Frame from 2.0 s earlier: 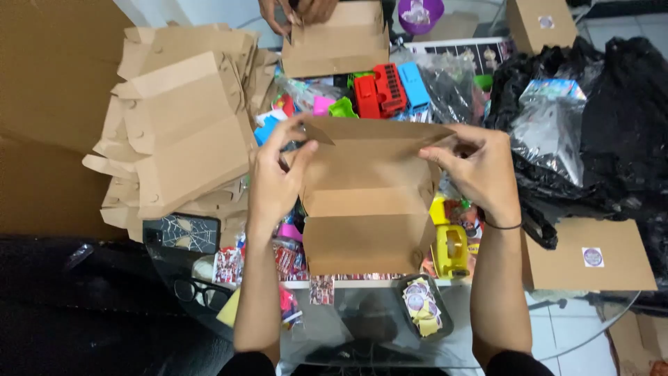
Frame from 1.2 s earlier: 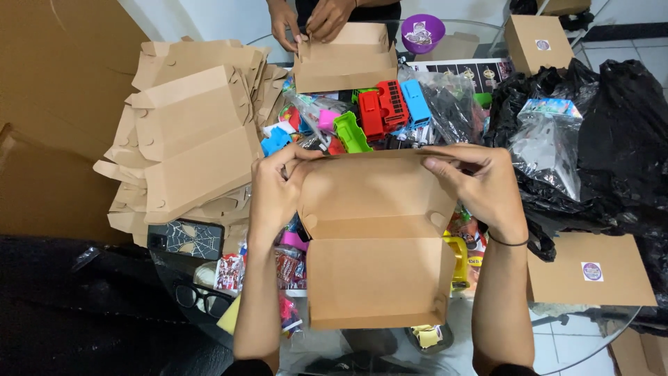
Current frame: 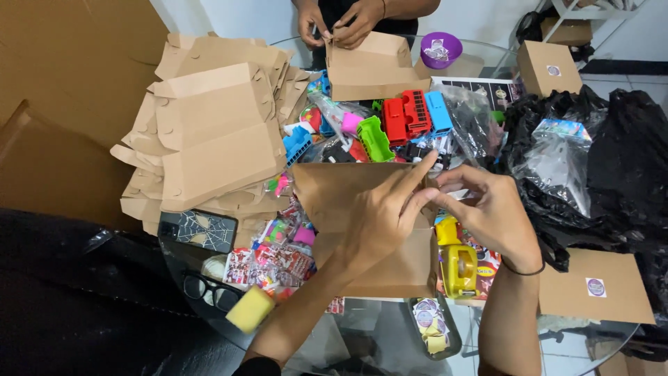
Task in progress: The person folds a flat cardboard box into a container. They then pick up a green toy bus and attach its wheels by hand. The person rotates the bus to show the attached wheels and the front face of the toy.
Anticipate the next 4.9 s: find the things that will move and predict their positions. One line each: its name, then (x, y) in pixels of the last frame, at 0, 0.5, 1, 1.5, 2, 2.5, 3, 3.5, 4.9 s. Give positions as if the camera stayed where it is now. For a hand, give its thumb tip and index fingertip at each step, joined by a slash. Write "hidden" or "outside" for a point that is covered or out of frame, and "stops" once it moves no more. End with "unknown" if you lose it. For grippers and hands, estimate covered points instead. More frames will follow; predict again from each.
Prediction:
brown cardboard box: (363, 228) (389, 224) (381, 222) (383, 223) (384, 225) stops
left hand: (436, 193)/(440, 154) (429, 181)/(422, 162) (429, 182)/(417, 178) (420, 177)/(413, 172) (418, 176)/(412, 174) (419, 179)/(414, 176) (420, 183)/(411, 173) (429, 182)/(422, 170) (418, 181)/(416, 178)
right hand: (430, 198)/(434, 181) (445, 182)/(445, 174) (436, 175)/(437, 169) (433, 173)/(434, 170) (428, 181)/(429, 176) (434, 179)/(434, 177) (432, 179)/(431, 175) (430, 180)/(427, 179) (422, 190)/(429, 158)

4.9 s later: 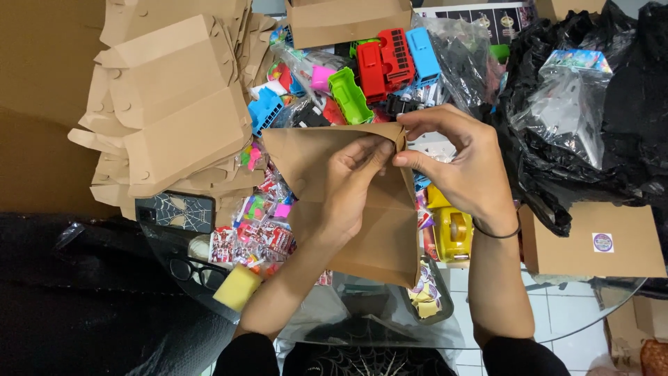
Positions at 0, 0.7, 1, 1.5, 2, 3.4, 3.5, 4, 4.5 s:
brown cardboard box: (353, 204) (353, 203) (353, 205) (352, 205) (354, 210) (356, 219) (355, 219) (377, 211) (379, 202)
left hand: (390, 145)/(391, 140) (386, 142)/(394, 146) (393, 145)/(390, 145) (399, 151)/(407, 142) (408, 159)/(393, 151) (407, 157)/(405, 152) (409, 158)/(408, 154) (331, 123)/(257, 74) (299, 123)/(311, 104)
right hand: (392, 158)/(400, 117) (393, 156)/(392, 119) (393, 158)/(392, 120) (396, 150)/(397, 115) (402, 152)/(401, 118) (406, 138)/(406, 132) (404, 139)/(405, 137) (445, 120)/(446, 119) (452, 101)/(451, 97)

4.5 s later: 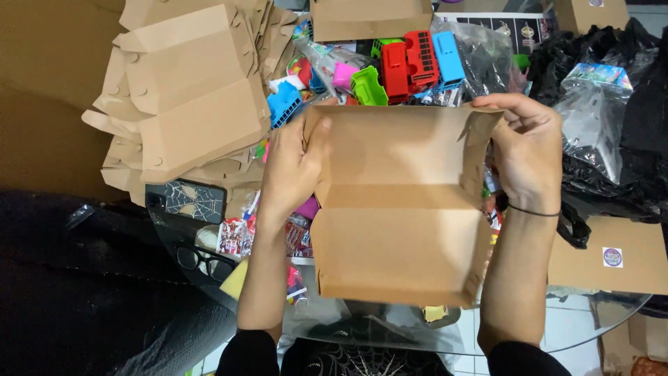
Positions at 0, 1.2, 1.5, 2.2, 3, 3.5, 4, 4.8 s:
left hand: (327, 119)/(337, 101) (399, 177)/(400, 117) (385, 145)/(390, 111) (387, 135)/(389, 131) (395, 140)/(387, 143) (387, 141)/(380, 145) (384, 141)/(381, 151) (409, 158)/(402, 106)
right hand: (477, 107)/(477, 103) (419, 148)/(413, 154) (411, 137)/(404, 134) (405, 136)/(408, 136) (402, 142)/(403, 149) (398, 146)/(403, 148) (393, 154)/(398, 149) (405, 142)/(402, 141)

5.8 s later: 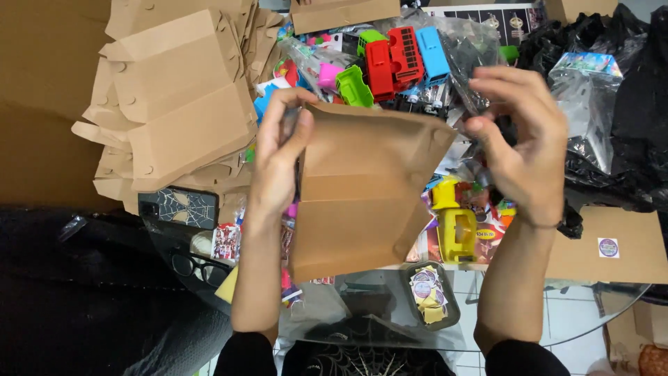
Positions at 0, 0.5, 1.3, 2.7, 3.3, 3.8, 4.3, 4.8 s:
brown cardboard box: (362, 192) (376, 201) (373, 224) (373, 194) (376, 190) (384, 190) (381, 199) (382, 201)
left hand: (309, 114)/(313, 103) (288, 112)/(297, 102) (289, 124)/(295, 121) (293, 116)/(301, 87) (304, 114)/(314, 76) (310, 119)/(335, 97) (289, 125)/(324, 127) (278, 112)/(319, 128)
right hand: (467, 117)/(467, 87) (468, 140)/(449, 90) (456, 129)/(459, 121) (459, 111)/(447, 80) (448, 109)/(455, 135) (471, 100)/(462, 61) (466, 108)/(440, 104) (461, 115)/(440, 101)

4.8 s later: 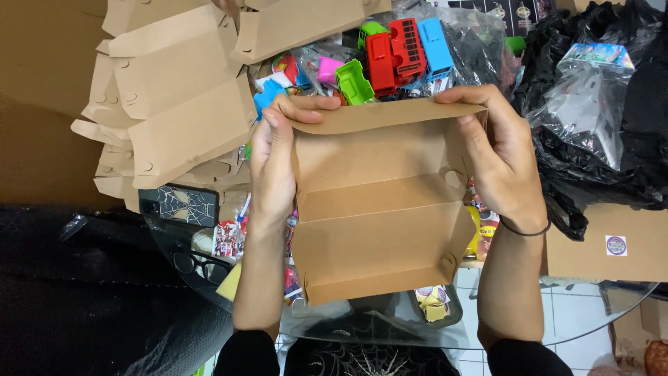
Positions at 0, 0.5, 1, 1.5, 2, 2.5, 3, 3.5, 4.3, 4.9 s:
brown cardboard box: (380, 203) (364, 158) (360, 107) (440, 109) (375, 204) (380, 198) (388, 199) stops
green toy bus body: (354, 82) (354, 82) (354, 82) (354, 82) (354, 82) (354, 82) (354, 82) (355, 91) (272, 104) (209, 146)
left hand: (273, 110)/(316, 125) (205, 104)/(261, 108) (185, 174)/(191, 146) (213, 153)/(274, 101) (350, 281)/(323, 239) (327, 280)/(327, 244) (337, 287)/(329, 247) (307, 266)/(290, 219) (265, 117)/(256, 59) (170, 161)/(201, 107)
right hand: (464, 111)/(443, 96) (476, 124)/(489, 48) (471, 148)/(452, 111) (534, 141)/(566, 91) (400, 177)/(374, 133) (380, 143)/(361, 106) (353, 146)/(350, 103) (320, 82)/(368, 78) (266, 93)/(294, 109) (317, 87)/(337, 92)

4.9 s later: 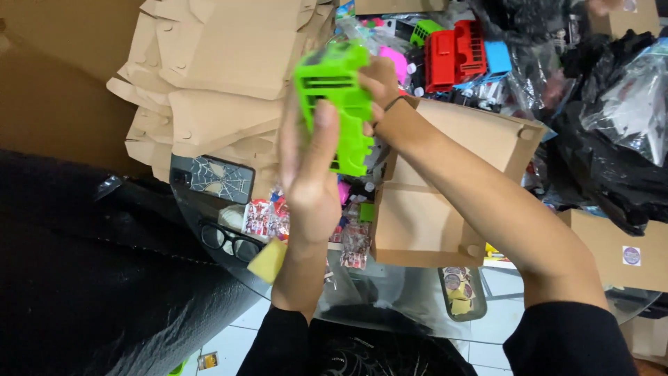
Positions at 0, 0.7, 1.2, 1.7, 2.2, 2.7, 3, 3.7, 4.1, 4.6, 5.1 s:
green toy bus body: (336, 107) (384, 130) (484, 130) (509, 133) (492, 132) (489, 137) (493, 140) (503, 149) stops
black toy chassis with white wheels: hidden (474, 62) (564, 156) (581, 145) (552, 168) (539, 164) (529, 163) (519, 166) stops
left hand: (327, 112)/(338, 66) (383, 130)/(397, 87) (487, 127)/(483, 94) (523, 136)/(502, 95) (492, 120)/(495, 76) (484, 123)/(490, 96) (488, 126)/(496, 107) (494, 133)/(507, 124) (496, 131)/(517, 134) (489, 129)/(514, 122) (490, 128)/(516, 124)
right hand: (373, 75)/(388, 82) (475, 67)/outside (587, 151)/(611, 90) (620, 142)/(583, 120) (530, 188)/(575, 144) (544, 149)/(539, 165) (545, 151)/(523, 167) (550, 164)/(513, 177) (539, 172)/(505, 172) (530, 168)/(499, 167) (547, 166)/(506, 163)

